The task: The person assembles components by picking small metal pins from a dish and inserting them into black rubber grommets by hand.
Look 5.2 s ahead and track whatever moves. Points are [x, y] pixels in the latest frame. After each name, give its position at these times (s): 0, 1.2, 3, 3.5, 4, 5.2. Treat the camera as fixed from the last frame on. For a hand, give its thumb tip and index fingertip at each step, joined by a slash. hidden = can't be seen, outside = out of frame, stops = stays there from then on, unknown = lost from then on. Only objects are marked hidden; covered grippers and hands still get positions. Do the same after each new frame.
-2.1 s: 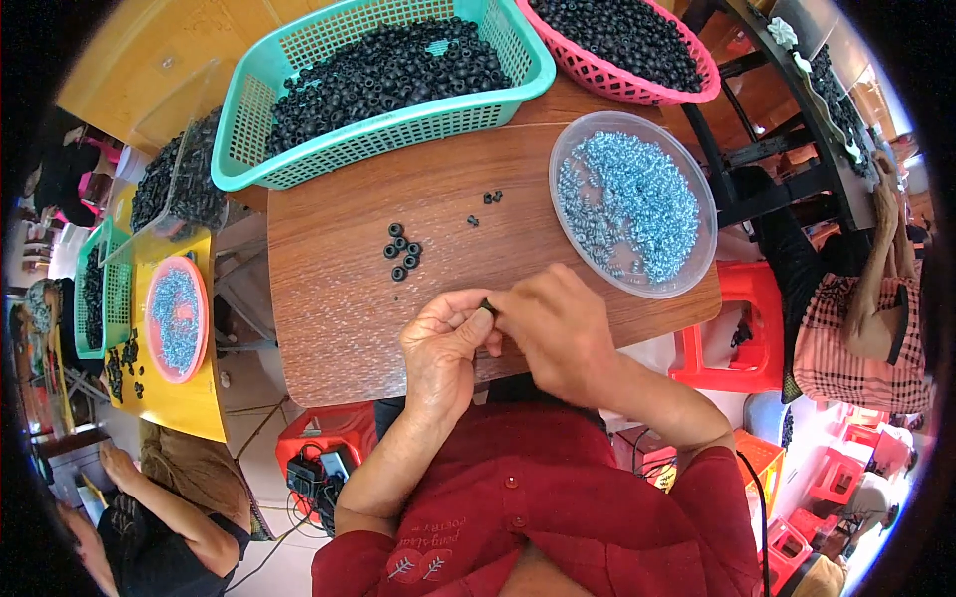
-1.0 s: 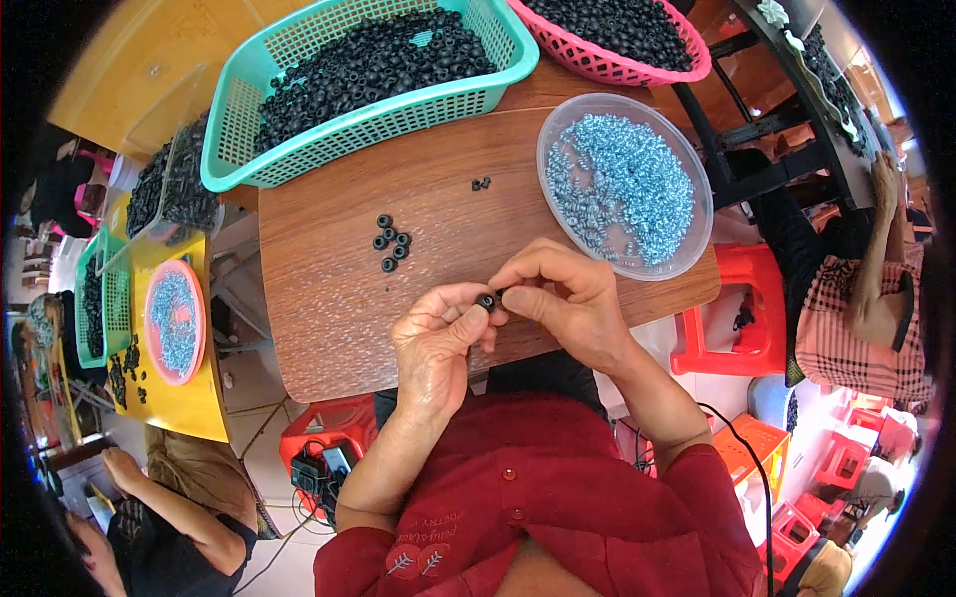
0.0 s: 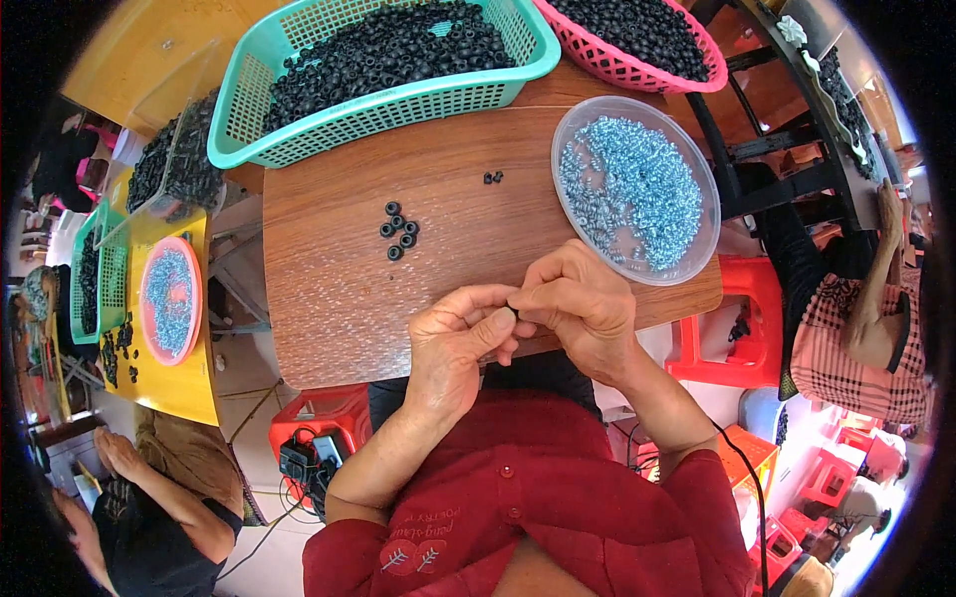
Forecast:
black rubber grommet: [394, 252] [394, 252] hidden hidden [417, 266] hidden
left hand: [507, 313]/[511, 297] [507, 306]/[531, 317] [430, 256]/[436, 230] [399, 259]/[387, 239] [420, 278]/[409, 266] [480, 305]/[485, 293]
right hand: [525, 315]/[520, 304] [524, 325]/[527, 293] [573, 204]/[561, 164] [493, 254]/[488, 227] [490, 274]/[487, 248] [501, 328]/[509, 314]

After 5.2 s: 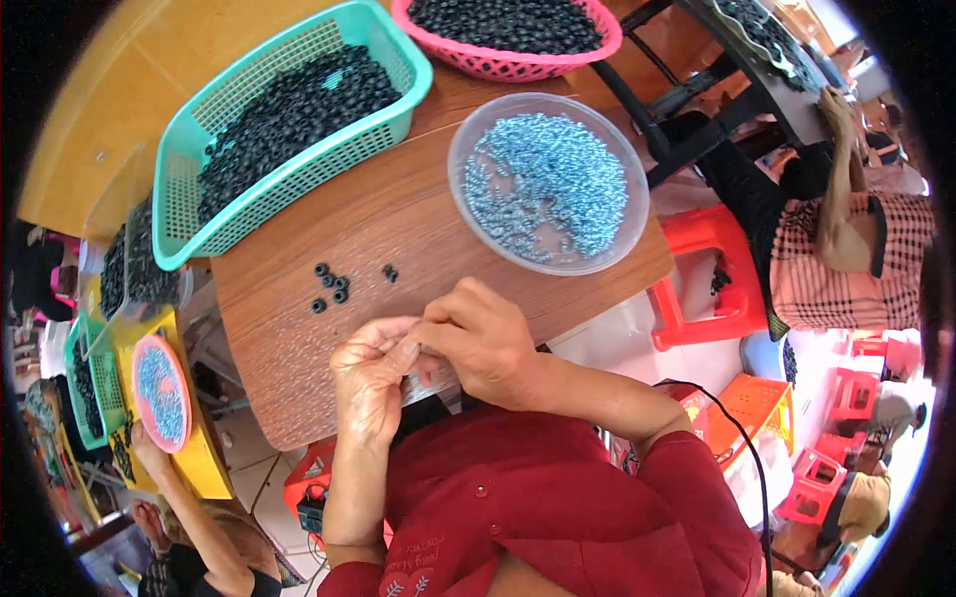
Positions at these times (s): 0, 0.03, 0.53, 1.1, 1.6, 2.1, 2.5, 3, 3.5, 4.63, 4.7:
right hand: [434, 358]/[434, 345] [439, 355]/[436, 342] [578, 240]/[572, 233] [549, 240]/[553, 241] [555, 235]/[562, 235] [529, 218]/[536, 219] [560, 233]/[562, 224] [521, 230]/[526, 222] [527, 226]/[528, 220] [539, 218]/[533, 213] [542, 218]/[537, 212]

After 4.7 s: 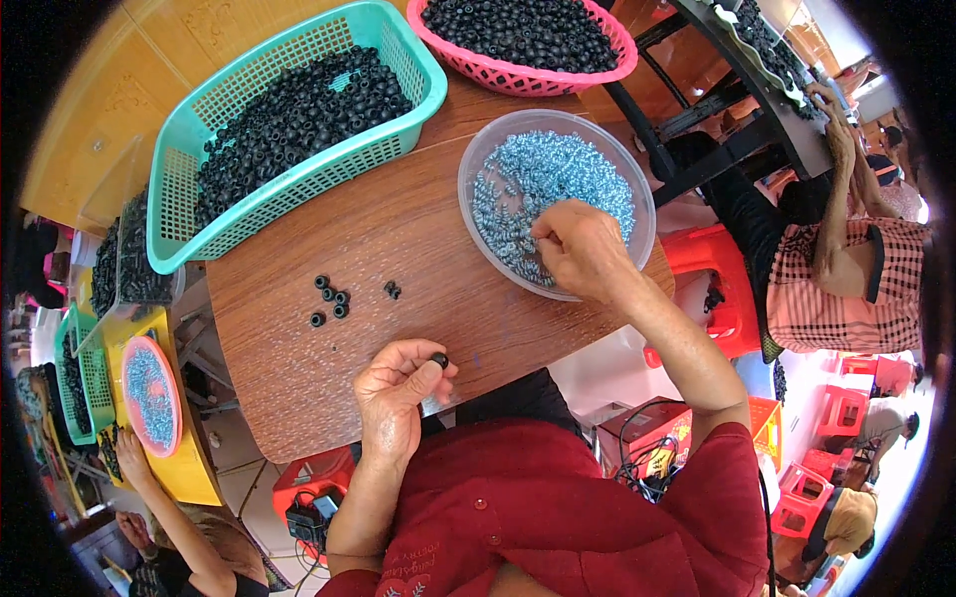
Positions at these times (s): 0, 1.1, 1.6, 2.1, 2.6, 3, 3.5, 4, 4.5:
black rubber grommet: [439, 360] [438, 357] [402, 359] [379, 365] [396, 358] [407, 355] [419, 358] [426, 356] [436, 354]
small black plastic insert: [394, 293] [394, 293] [394, 293] [402, 316] [412, 342] [417, 355] [427, 361] [433, 354] hidden
small bluish metal pin: hidden [446, 351] [404, 361] hidden hidden hidden hidden hidden hidden
left hand: [435, 365]/[437, 351] [440, 370]/[431, 345] [396, 368]/[400, 352] [370, 373]/[376, 356] [387, 365]/[393, 347] [397, 360]/[403, 341] [415, 366]/[418, 346] [418, 359]/[427, 343] [426, 357]/[436, 347]
right hand: [548, 240]/[543, 233] [456, 360]/[461, 354] [424, 357]/[435, 355] [394, 304]/[401, 289] [422, 356]/[420, 334] [430, 362]/[421, 347] [443, 362]/[433, 350] stops

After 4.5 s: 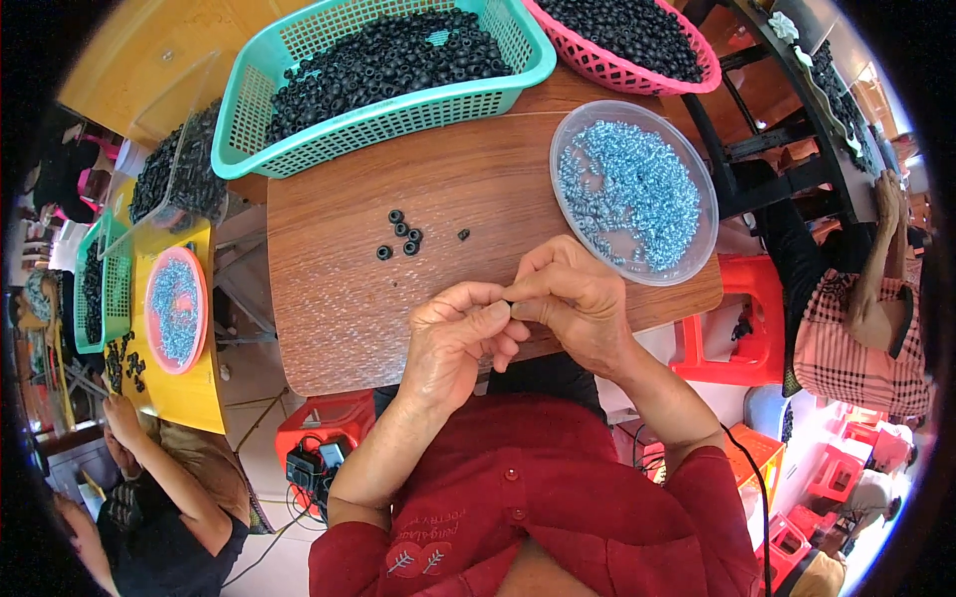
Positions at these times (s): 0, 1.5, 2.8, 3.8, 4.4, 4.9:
black rubber grommet: [384, 252] [384, 252] [382, 263] [475, 305] [491, 305] [489, 304]
left hand: [498, 305]/[507, 299] [496, 306]/[520, 312] [379, 275]/[373, 263] [479, 313]/[470, 296] [494, 312]/[487, 299] [489, 310]/[484, 299]
right hand: [517, 311]/[515, 297] [516, 336]/[513, 298] [644, 177]/[642, 157] [610, 219]/[607, 210] [608, 205]/[608, 207] [596, 208]/[594, 201]

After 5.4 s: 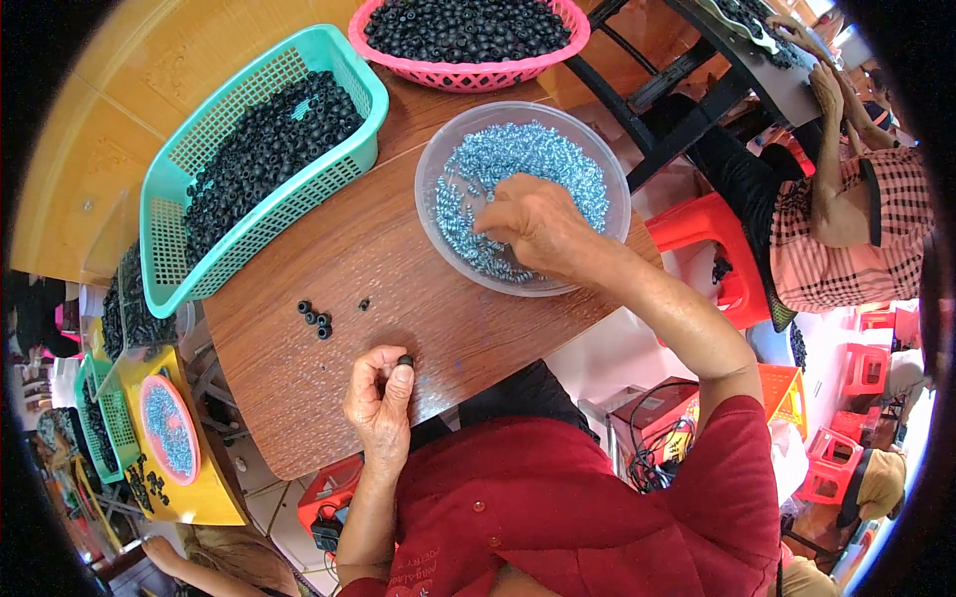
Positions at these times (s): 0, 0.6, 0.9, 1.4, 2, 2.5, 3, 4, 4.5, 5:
right hand: [495, 236]/[488, 235] [519, 245]/[508, 244] [515, 248]/[509, 242] [520, 247]/[514, 237] [515, 252]/[511, 238] [498, 248]/[508, 237] [505, 249]/[509, 238] [493, 242]/[484, 233] [507, 255]/[502, 252] [510, 256]/[511, 255]

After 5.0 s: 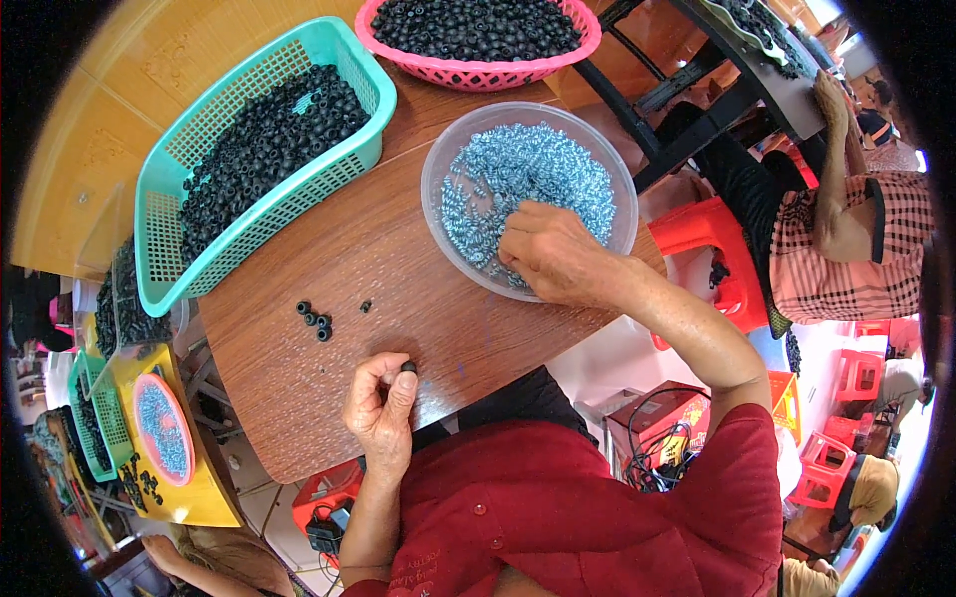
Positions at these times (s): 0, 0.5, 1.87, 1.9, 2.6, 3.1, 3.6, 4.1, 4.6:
black rubber grommet: [408, 367] [408, 368] [448, 321] [448, 321] [428, 330] [392, 356] [362, 379] [367, 381] [402, 373]
small black plastic insert: [364, 306] [364, 306] [364, 306] [364, 306] [364, 306] [364, 306] [377, 324] [392, 344] [409, 368]
small bluish metal pin: hidden hidden [444, 311] [444, 311] [429, 330] hidden hidden hidden hidden
left hand: [408, 375]/[399, 367] [408, 375]/[399, 367] [429, 322]/[441, 309] [429, 323]/[441, 310] [424, 335]/[421, 318] [404, 353]/[407, 334] [359, 387]/[360, 368] [360, 387]/[364, 368] [397, 383]/[395, 360]
right hand: [515, 261]/[516, 261] [522, 257]/[523, 258] [464, 310]/[458, 303] [464, 311]/[458, 304] [447, 335]/[444, 325] [427, 360]/[405, 352] [374, 322]/[357, 308] [387, 334]/[380, 326] [421, 373]/[410, 361]

